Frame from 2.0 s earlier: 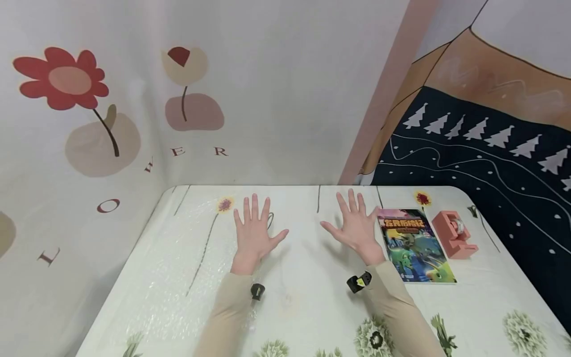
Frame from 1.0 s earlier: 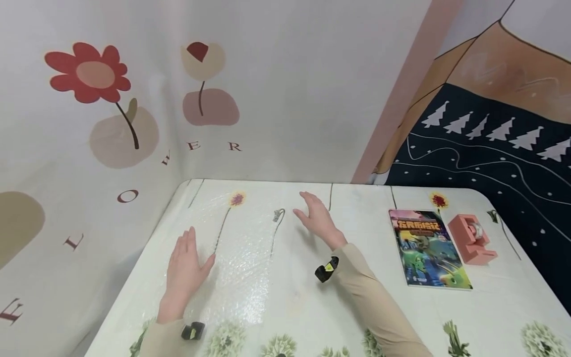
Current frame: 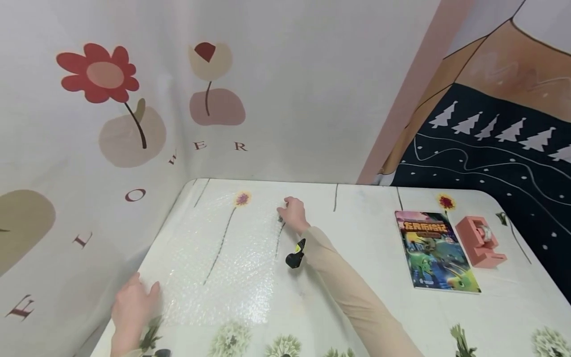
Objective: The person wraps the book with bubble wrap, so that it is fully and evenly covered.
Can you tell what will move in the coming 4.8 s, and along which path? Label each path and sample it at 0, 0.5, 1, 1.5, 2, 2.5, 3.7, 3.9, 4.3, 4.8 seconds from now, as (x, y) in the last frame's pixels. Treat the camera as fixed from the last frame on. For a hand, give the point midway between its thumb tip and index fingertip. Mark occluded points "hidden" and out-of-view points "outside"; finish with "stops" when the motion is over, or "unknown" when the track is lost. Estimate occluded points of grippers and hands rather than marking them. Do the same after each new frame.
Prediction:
clear bubble wrap sheet: (220, 257) (221, 257) (220, 254) (229, 249) (249, 249) (277, 251) (329, 256) (334, 258) (333, 262) (326, 262)
left hand: (136, 282) (139, 285) (139, 284) (145, 276) (162, 263) (188, 250) (250, 235) (256, 237) (258, 241) (252, 244)
right hand: (273, 204) (274, 205) (270, 200) (285, 200) (313, 211) (346, 226) (404, 248) (408, 249) (409, 249) (401, 245)

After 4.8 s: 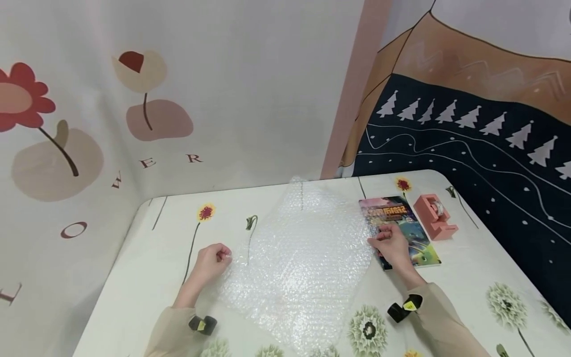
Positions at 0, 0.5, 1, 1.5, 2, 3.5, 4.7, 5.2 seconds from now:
colorful dinosaur book: (399, 231) (399, 231) (399, 231) (399, 231) (399, 231) (397, 231) (413, 231) (431, 229)
left hand: (220, 259) (222, 260) (223, 265) (225, 263) (265, 242) (377, 252) (381, 253) (391, 251)
right hand: (368, 234) (370, 233) (371, 231) (375, 231) (398, 229) (425, 243) (439, 239) (459, 243)

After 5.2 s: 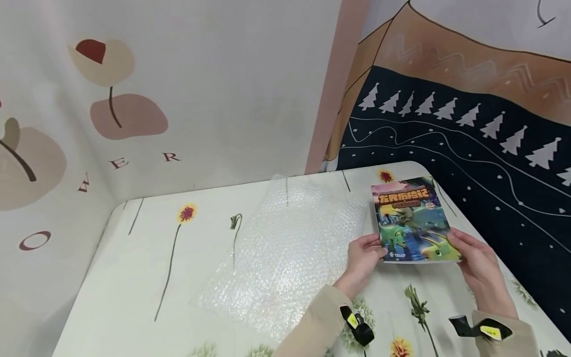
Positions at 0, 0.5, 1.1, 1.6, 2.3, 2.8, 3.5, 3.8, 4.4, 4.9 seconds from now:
colorful dinosaur book: (414, 220) (400, 219) (347, 220) (311, 232) (294, 249) (295, 252) (297, 256) stops
left hand: (376, 244) (362, 244) (311, 246) (274, 261) (258, 278) (258, 281) (261, 286) (262, 286) (266, 249) (276, 246)

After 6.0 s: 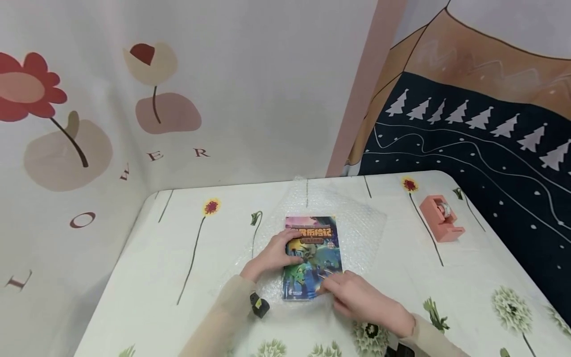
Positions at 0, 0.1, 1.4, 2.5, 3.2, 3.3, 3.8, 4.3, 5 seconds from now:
left hand: (294, 247) (294, 247) (295, 261) (294, 261) unknown
right hand: (318, 296) (319, 288) (316, 270) (305, 190) (304, 183) (304, 182) (306, 193) (309, 220) (308, 244)

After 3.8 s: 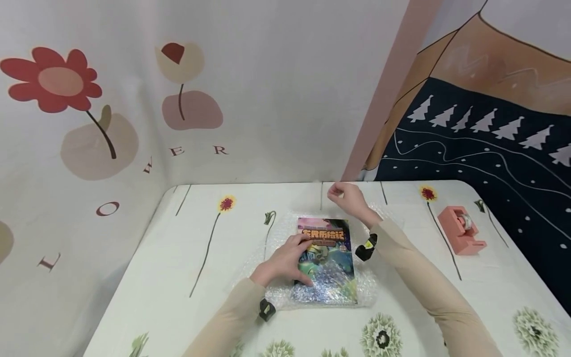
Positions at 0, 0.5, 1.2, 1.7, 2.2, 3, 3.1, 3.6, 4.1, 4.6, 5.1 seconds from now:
left hand: (306, 262) (306, 262) (304, 263) (306, 261) (307, 266) (314, 262) stops
right hand: (321, 196) (323, 222) (321, 247) (321, 250) (319, 256) (321, 260) (321, 260) (325, 251) (385, 212) (365, 222) (329, 217)

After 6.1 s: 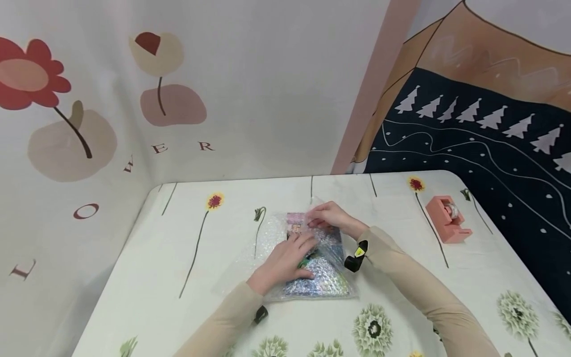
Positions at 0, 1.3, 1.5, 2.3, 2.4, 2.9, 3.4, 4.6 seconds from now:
clear bubble wrap sheet: (301, 255) (301, 254) (301, 255) (299, 255) (299, 255) (303, 256) (313, 254) (317, 253)
left hand: (308, 261) (307, 262) (298, 256) (214, 275) (215, 277) (225, 265) (272, 259) (336, 284)
right hand: (300, 216) (313, 247) (313, 246) unknown

